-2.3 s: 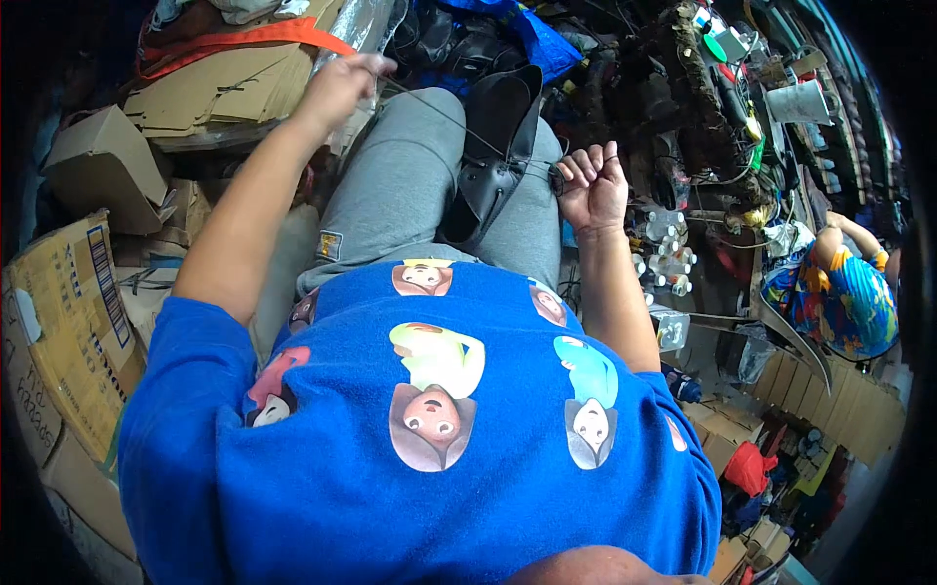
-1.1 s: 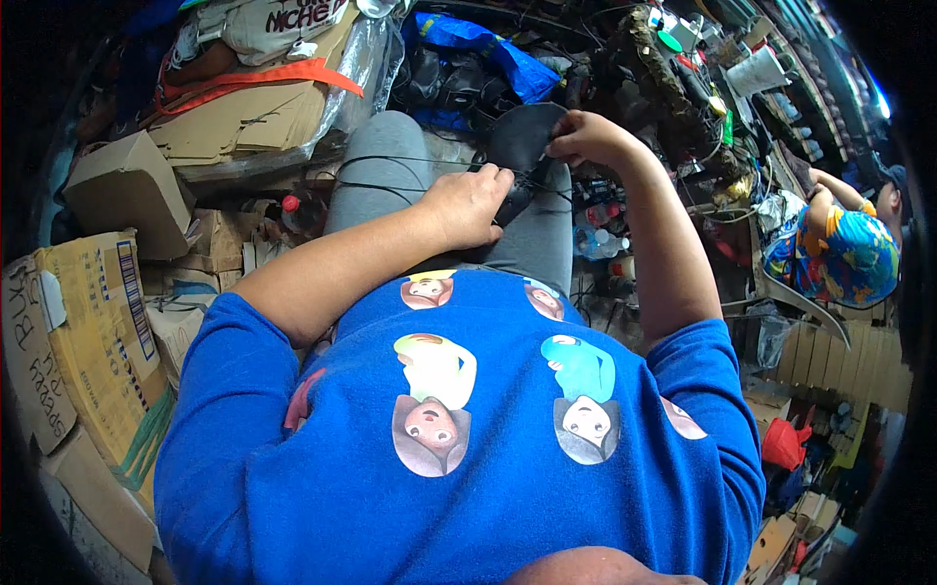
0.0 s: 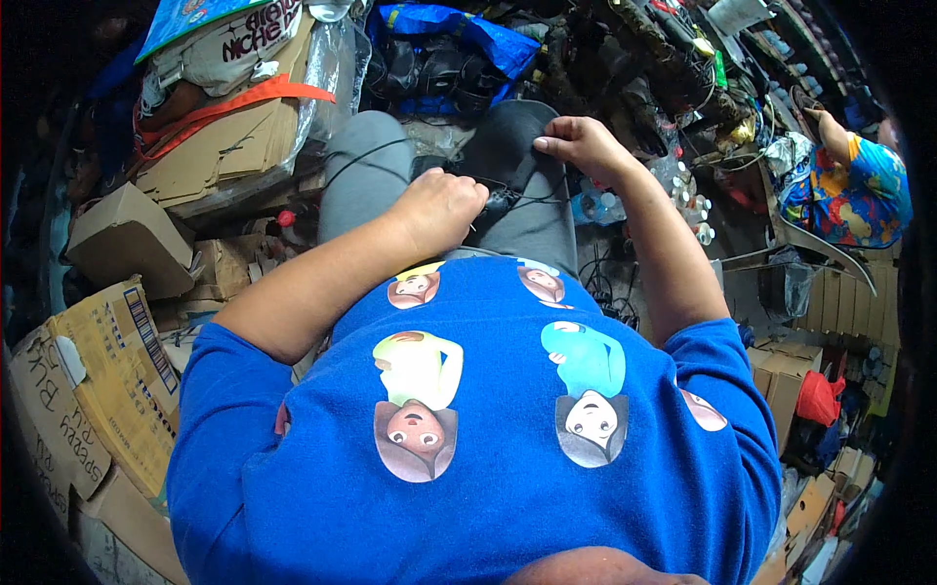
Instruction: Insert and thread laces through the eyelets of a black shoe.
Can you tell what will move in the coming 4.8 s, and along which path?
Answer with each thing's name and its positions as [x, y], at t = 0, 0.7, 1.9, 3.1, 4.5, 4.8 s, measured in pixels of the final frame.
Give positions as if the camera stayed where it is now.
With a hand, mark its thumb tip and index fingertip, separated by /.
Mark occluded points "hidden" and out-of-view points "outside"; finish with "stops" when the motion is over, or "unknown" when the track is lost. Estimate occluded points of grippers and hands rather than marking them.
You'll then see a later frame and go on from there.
black leather shoe: [501, 161] [487, 152] [477, 169] [478, 163] [479, 155] [477, 154]
black shoelace: [530, 199] [530, 199] [520, 184] [522, 175] [472, 163] [470, 162]
left hand: [459, 222]/[467, 203] [488, 218]/[472, 196] [499, 148]/[503, 127] [495, 157]/[515, 145] [292, 62]/[285, 56] [187, 45]/[177, 43]
right hand: [533, 144]/[546, 150] [504, 121]/[513, 114] [556, 174]/[542, 163] [535, 174]/[516, 164] [528, 172]/[514, 160] [506, 154]/[514, 135]

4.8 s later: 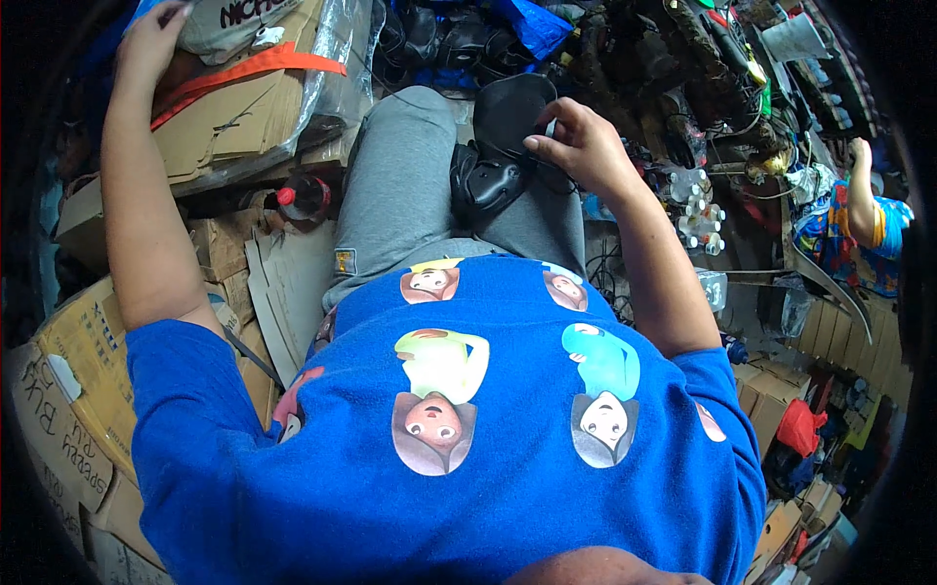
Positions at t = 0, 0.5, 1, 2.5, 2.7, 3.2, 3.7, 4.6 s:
black shoelace: [490, 148] [483, 140] [477, 139] [528, 166] stops
left hand: [184, 8]/[174, 6] [217, 78]/[234, 54] [370, 99]/[377, 96] [493, 156]/[505, 149] [497, 152]/[509, 147] [493, 146]/[511, 145] [499, 160]/[508, 153] [496, 151]/[495, 144]
right hand: [535, 151]/[545, 130] [532, 150]/[548, 136] [554, 175]/[542, 160] [566, 178]/[537, 159] [561, 175]/[535, 158] [569, 176]/[536, 155] [549, 176]/[531, 157] [552, 174]/[559, 171]

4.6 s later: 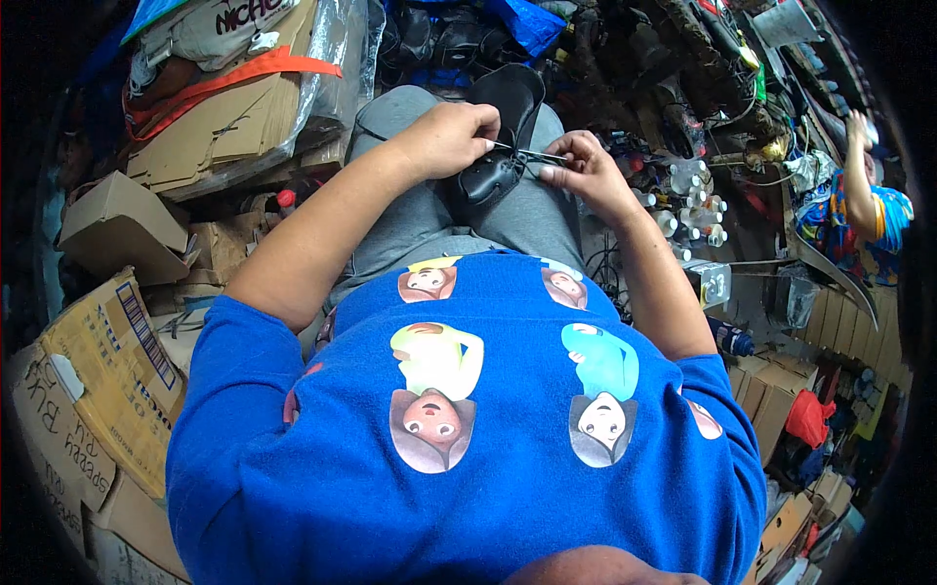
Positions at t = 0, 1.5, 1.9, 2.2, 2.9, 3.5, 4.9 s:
left hand: [489, 147]/[488, 139] [409, 63]/[426, 92] [99, 132]/[94, 128] [278, 107]/[288, 73] [409, 114]/[418, 80] [508, 148]/[527, 104] [504, 132]/[527, 93]
right hand: [546, 167]/[553, 164] [647, 83]/[626, 95] [740, 249]/[740, 242] [654, 209]/[655, 180] [594, 158]/[582, 144] [547, 155]/[538, 144] [528, 155]/[527, 149]

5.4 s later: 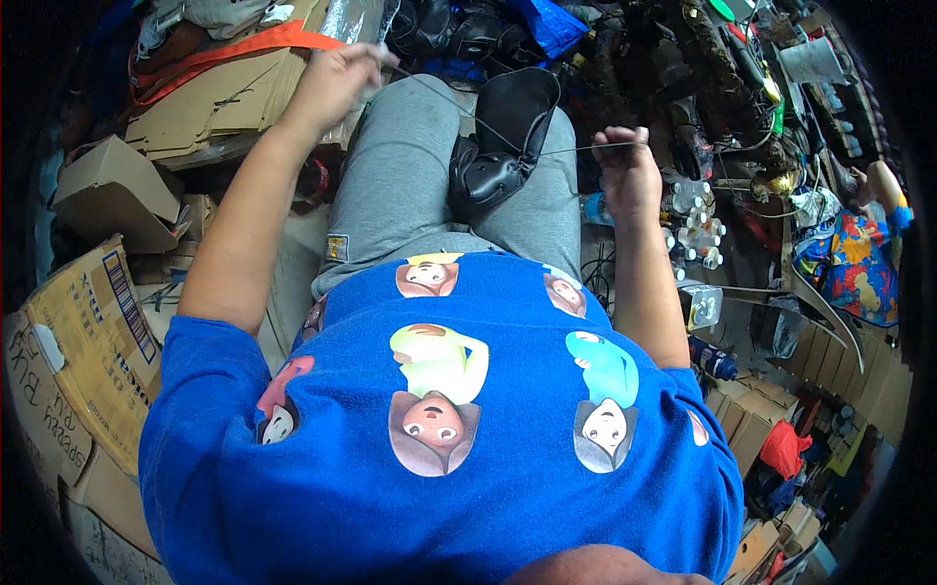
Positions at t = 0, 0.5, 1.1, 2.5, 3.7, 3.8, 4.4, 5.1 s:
black shoelace: [518, 154] [533, 165] [388, 118] [538, 174] [522, 152] [523, 150] [519, 150] [538, 155]
left hand: [390, 59]/[401, 67] [355, 51]/[366, 65] [515, 175]/[500, 142] [538, 145]/[552, 104] [507, 147]/[515, 137] [504, 150]/[512, 141] [492, 147]/[499, 141] [522, 152]/[514, 146]
right hand: [633, 133]/[612, 137] [629, 180]/[615, 194] [531, 135]/[539, 107] [547, 182]/[561, 189] [531, 152]/[540, 155] [534, 145]/[548, 152] [536, 143]/[537, 149] [561, 159]/[553, 147]

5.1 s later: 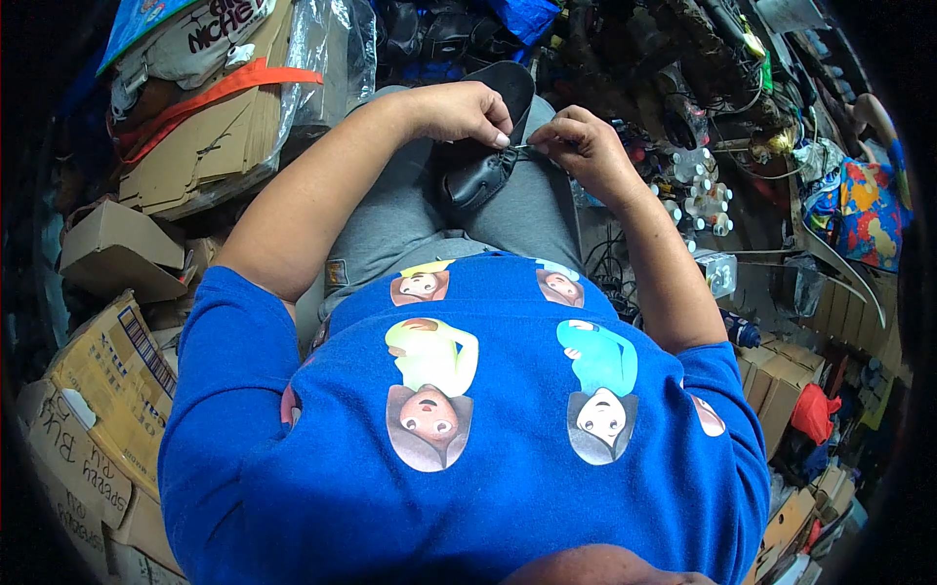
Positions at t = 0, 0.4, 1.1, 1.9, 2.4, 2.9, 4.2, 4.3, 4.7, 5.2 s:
black shoelace: [521, 149] [516, 149] [507, 155] [502, 152] [496, 152] [519, 148] [502, 155] [501, 155] [501, 155] [496, 146]
left hand: [504, 149]/[497, 144] [501, 147]/[500, 145] [489, 152]/[506, 145] [490, 153]/[496, 139] [479, 159]/[474, 152] [505, 150]/[502, 146] [492, 150]/[506, 142] [492, 150]/[507, 142] [482, 152]/[504, 141] [491, 130]/[503, 115]
right hand: [546, 150]/[535, 139] [540, 151]/[529, 141] [531, 167]/[522, 158] [524, 145]/[519, 123] [513, 142]/[528, 144] [552, 150]/[542, 137] [533, 170]/[520, 160] [535, 171]/[519, 160] [541, 157]/[520, 152] [525, 156]/[517, 147]

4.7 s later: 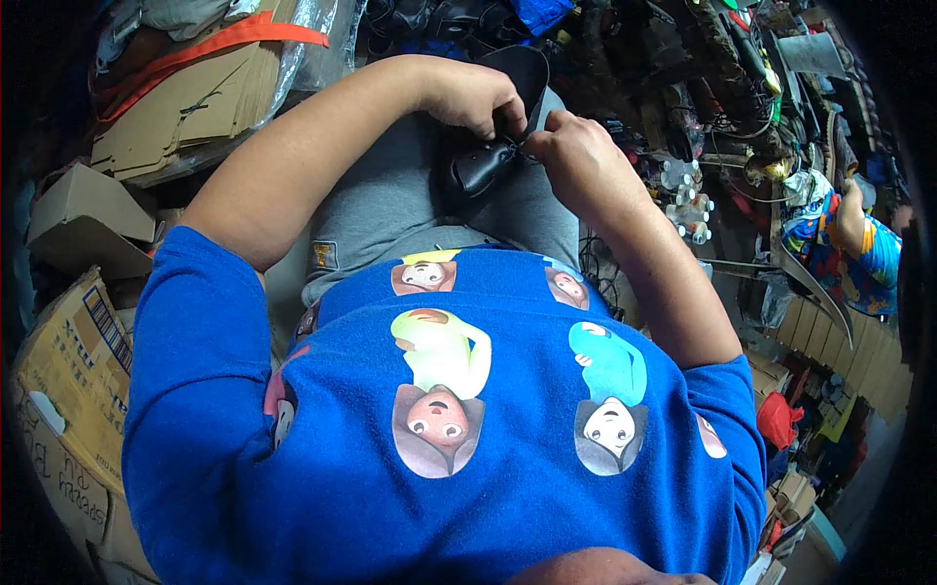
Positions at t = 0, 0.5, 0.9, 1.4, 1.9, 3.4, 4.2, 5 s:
black leather shoe: [492, 137] [491, 136] [500, 126] [500, 126] [500, 126] [510, 124] [511, 117] [493, 135]
black shoelace: [521, 148] [516, 138] [538, 145] [527, 157] [561, 130] [394, 116] [394, 116] [568, 169]
left hand: [494, 141]/[516, 133] [505, 119]/[520, 106] [489, 105]/[504, 74] [467, 135]/[479, 122] [452, 105]/[453, 101] [501, 193]/[506, 162] [494, 162]/[509, 130] [522, 107]/[529, 75]
right hand: [555, 155]/[533, 146] [538, 151]/[531, 141] [549, 139]/[546, 138] [540, 168]/[545, 156] [654, 82]/[625, 73] [523, 122]/[547, 112] [539, 116]/[559, 85] [585, 165]/[582, 159]

